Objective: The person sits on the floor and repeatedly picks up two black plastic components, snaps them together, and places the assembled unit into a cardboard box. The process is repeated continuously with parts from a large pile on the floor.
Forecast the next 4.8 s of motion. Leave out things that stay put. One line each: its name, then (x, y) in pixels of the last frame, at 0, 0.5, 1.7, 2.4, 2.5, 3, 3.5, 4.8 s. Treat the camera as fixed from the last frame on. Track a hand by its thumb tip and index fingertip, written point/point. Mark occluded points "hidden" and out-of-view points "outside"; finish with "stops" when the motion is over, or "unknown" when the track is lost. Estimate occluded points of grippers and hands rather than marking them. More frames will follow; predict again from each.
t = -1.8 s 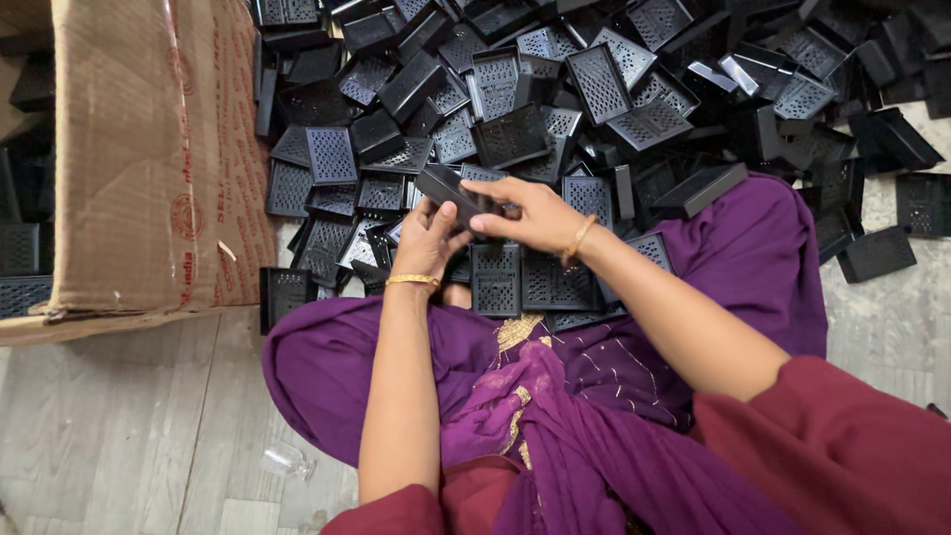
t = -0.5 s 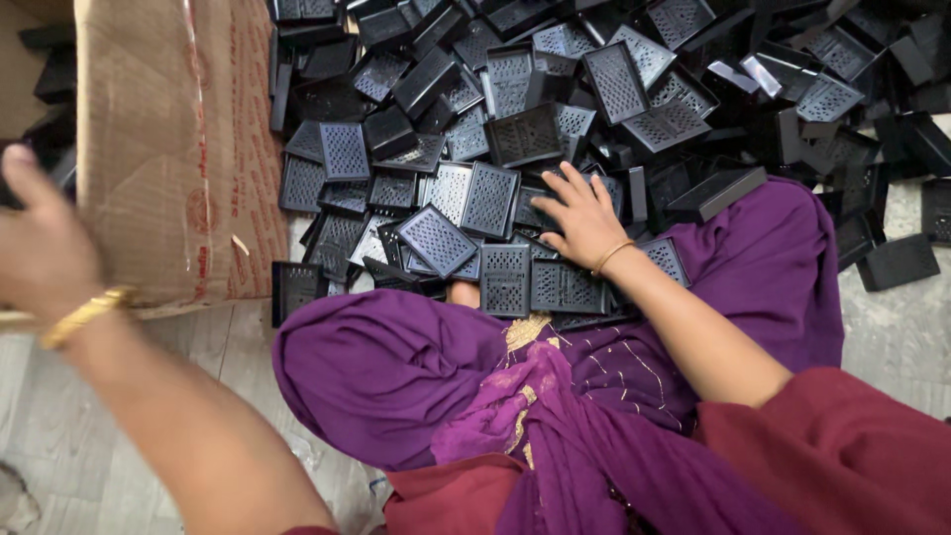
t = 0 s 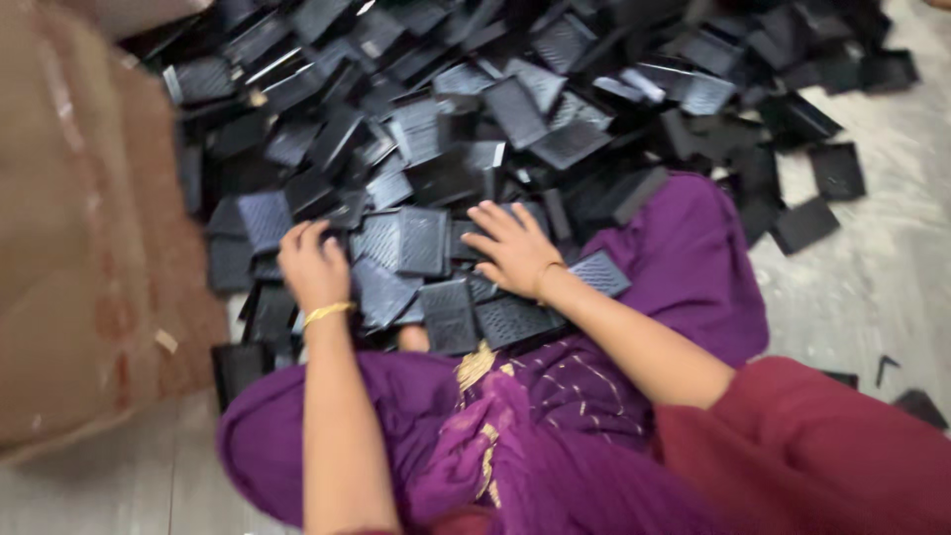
black plastic case: hidden (349, 260) (336, 248) (337, 228) (338, 220) (344, 213) hidden hidden
left hand: (334, 245)/(324, 226) (350, 269)/(336, 251) (342, 259)/(334, 241) (340, 249)/(324, 226) (340, 242)/(325, 219) (344, 228)/(329, 205) outside (373, 230)/(388, 199)
right hand: (482, 271)/(467, 236) (470, 275)/(456, 241) (470, 272)/(456, 237) (471, 269)/(457, 236) (471, 270)/(457, 236) (474, 265)/(460, 232) (483, 260)/(468, 229) (425, 271)/(421, 211)

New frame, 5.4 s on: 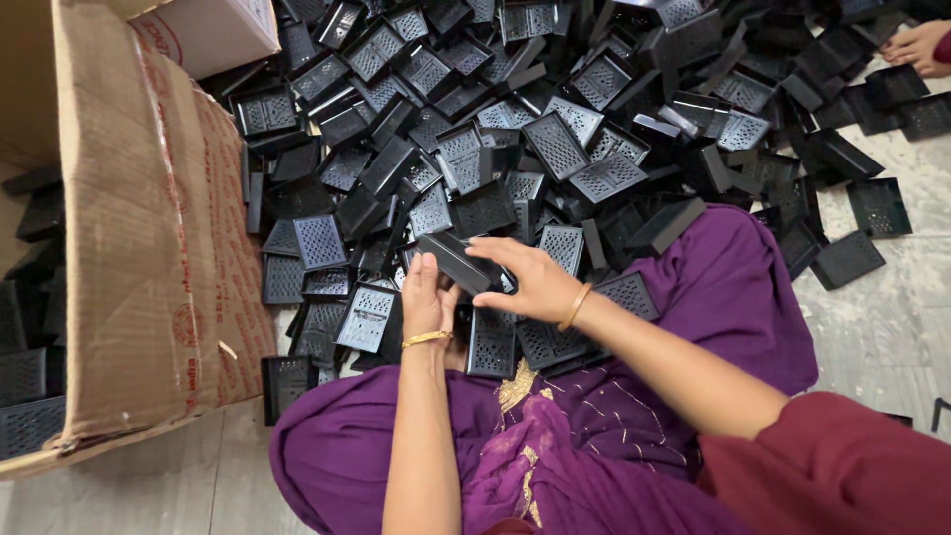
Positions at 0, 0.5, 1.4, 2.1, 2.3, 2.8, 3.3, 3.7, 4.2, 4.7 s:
black perforated plastic shell: (481, 210) (481, 210) (478, 214) (446, 257) (439, 264) (453, 251) (453, 249) (455, 250) (467, 230) hidden
black plastic case half: hidden hidden hidden (425, 279) (415, 275) (446, 261) (447, 258) (452, 258) (469, 241) hidden
left hand: (423, 256)/(436, 245) (417, 258)/(434, 244) (41, 276)/(4, 268) (415, 249)/(416, 221) (382, 258)/(415, 227) (405, 245)/(433, 230) (420, 244)/(437, 231) (416, 242)/(425, 222) (426, 237)/(417, 213) (146, 203)/(117, 196)
right hand: (478, 303)/(469, 251) (484, 288)/(475, 255) (503, 233)/(484, 194) (482, 271)/(461, 231) (454, 297)/(460, 232) (465, 273)/(461, 228) (472, 267)/(460, 228) (478, 288)/(470, 236) (504, 245)/(497, 215) (516, 238)/(496, 211)

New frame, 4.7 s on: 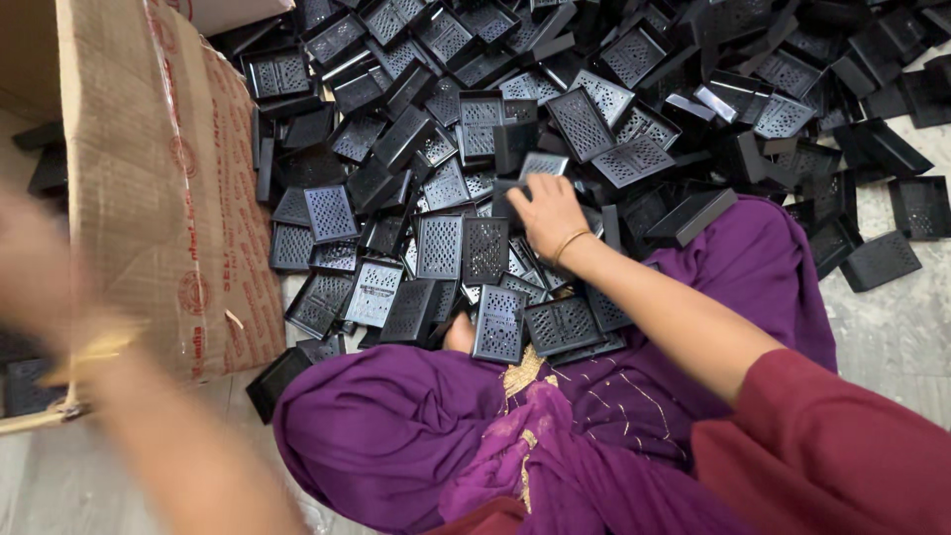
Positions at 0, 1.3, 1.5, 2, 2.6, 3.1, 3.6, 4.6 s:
black perforated plastic shell: (510, 201) (468, 216) (463, 223) (476, 215) (23, 230) hidden hidden hidden
black perforated plastic shell: hidden hidden hidden hidden (491, 220) (474, 190) (451, 213) (454, 226)
left hand: (154, 167)/(125, 159) (449, 229)/(451, 205) (432, 220)/(451, 208) (451, 230)/(450, 199) outside (454, 234)/(430, 214) (428, 238)/(419, 197) (404, 230)/(419, 202)
right hand: (532, 220)/(513, 190) (482, 246)/(468, 199) (488, 268)/(474, 207) (508, 239)/(498, 211) (483, 219)/(482, 202) (497, 199)/(504, 174) (456, 252)/(474, 226) (480, 254)/(453, 216)

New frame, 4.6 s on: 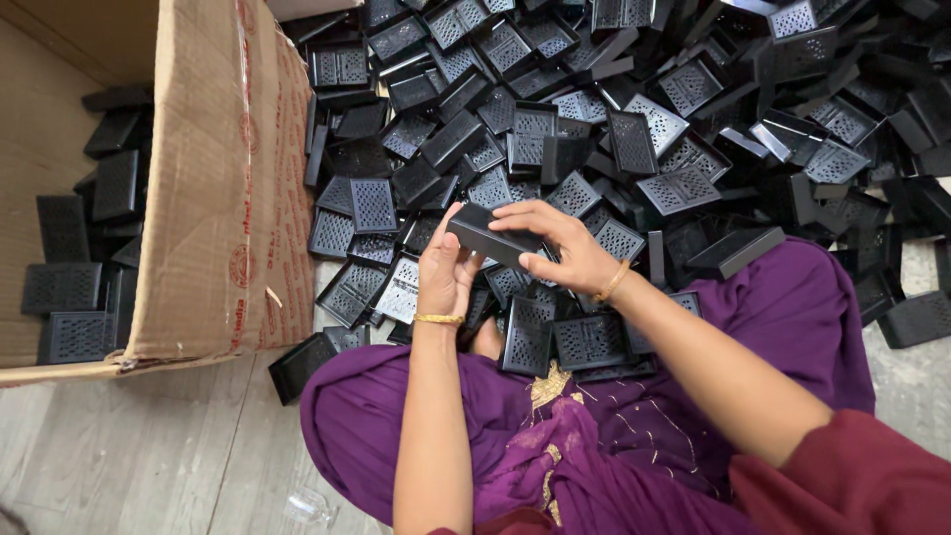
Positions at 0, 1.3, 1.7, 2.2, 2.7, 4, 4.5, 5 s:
black plastic case half: hidden hidden (448, 202) (434, 240) (418, 251) (450, 263) hidden hidden
black perforated plastic shell: hidden hidden hidden hidden (512, 172) (455, 260) hidden hidden
left hand: (442, 234)/(458, 208) (382, 167)/(383, 164) (465, 233)/(461, 197) (403, 236)/(388, 212) (364, 230)/(397, 204) (397, 226)/(425, 238) unknown
right hand: (520, 268)/(497, 226) (526, 265)/(525, 260) (533, 231)/(528, 211) (467, 207)/(459, 177) (493, 197)/(515, 173) (468, 285)/(469, 251) (509, 272)/(508, 231) (510, 267)/(510, 239)

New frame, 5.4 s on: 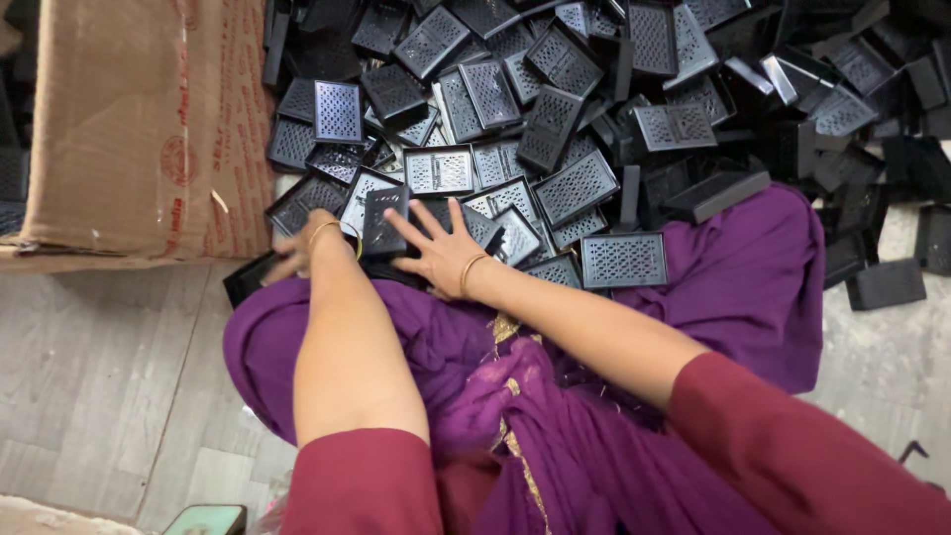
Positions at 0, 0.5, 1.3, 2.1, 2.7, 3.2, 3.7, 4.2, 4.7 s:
black plastic case half: hidden hidden hidden hidden hidden (334, 200) (395, 209) (403, 187) (433, 173)
left hand: (316, 203)/(260, 242) (443, 127)/(437, 112) (361, 182)/(362, 151) (370, 183)/(353, 145) (289, 277)/(288, 262) (298, 174)/(289, 180) (387, 191)/(374, 166) (421, 180)/(405, 146) (445, 170)/(440, 135)
right hand: (435, 293)/(393, 263) (486, 209)/(487, 187) (568, 198)/(571, 172) (601, 187)/(610, 161) (612, 191)/(616, 170) (584, 175)/(589, 150) (419, 243)/(416, 236) (522, 187)/(527, 172) (546, 123)/(546, 89)

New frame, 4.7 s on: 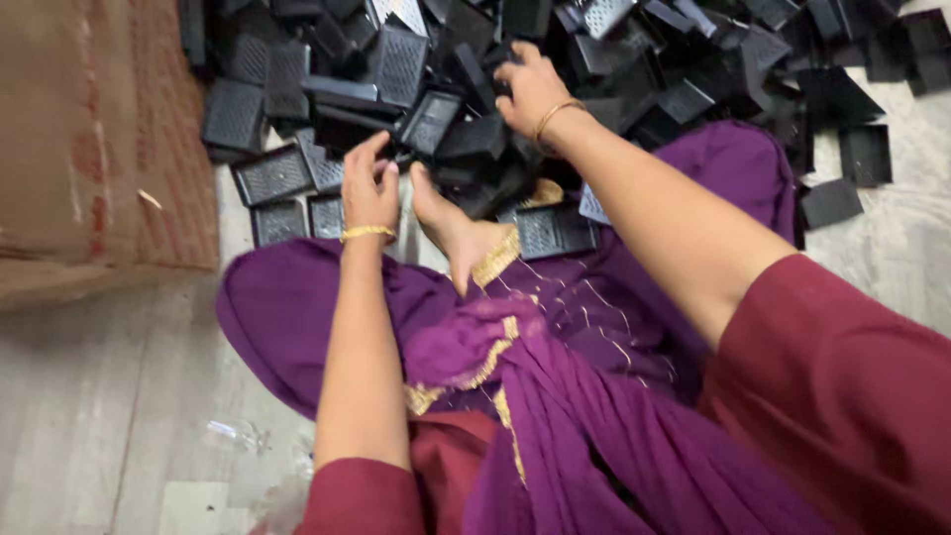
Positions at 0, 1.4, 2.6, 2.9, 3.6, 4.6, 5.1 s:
black plastic case half: (383, 160) (434, 183) (364, 214) (387, 218) (379, 219) (402, 204) (411, 233)
black perforated plastic shell: hidden hidden hidden hidden (409, 154) (409, 194) (414, 229)
left hand: (395, 157)/(384, 121) (459, 192)/(421, 132) (295, 198)/(333, 164) (322, 195)/(358, 162) (316, 199)/(349, 165) (347, 181)/(386, 149) (354, 179)/(388, 200)
right hand: (488, 98)/(483, 65) (449, 168)/(438, 152) (486, 137)/(491, 102) (462, 129)/(474, 132) (404, 156)/(412, 133) (401, 222)/(410, 163) (418, 237)/(409, 214)

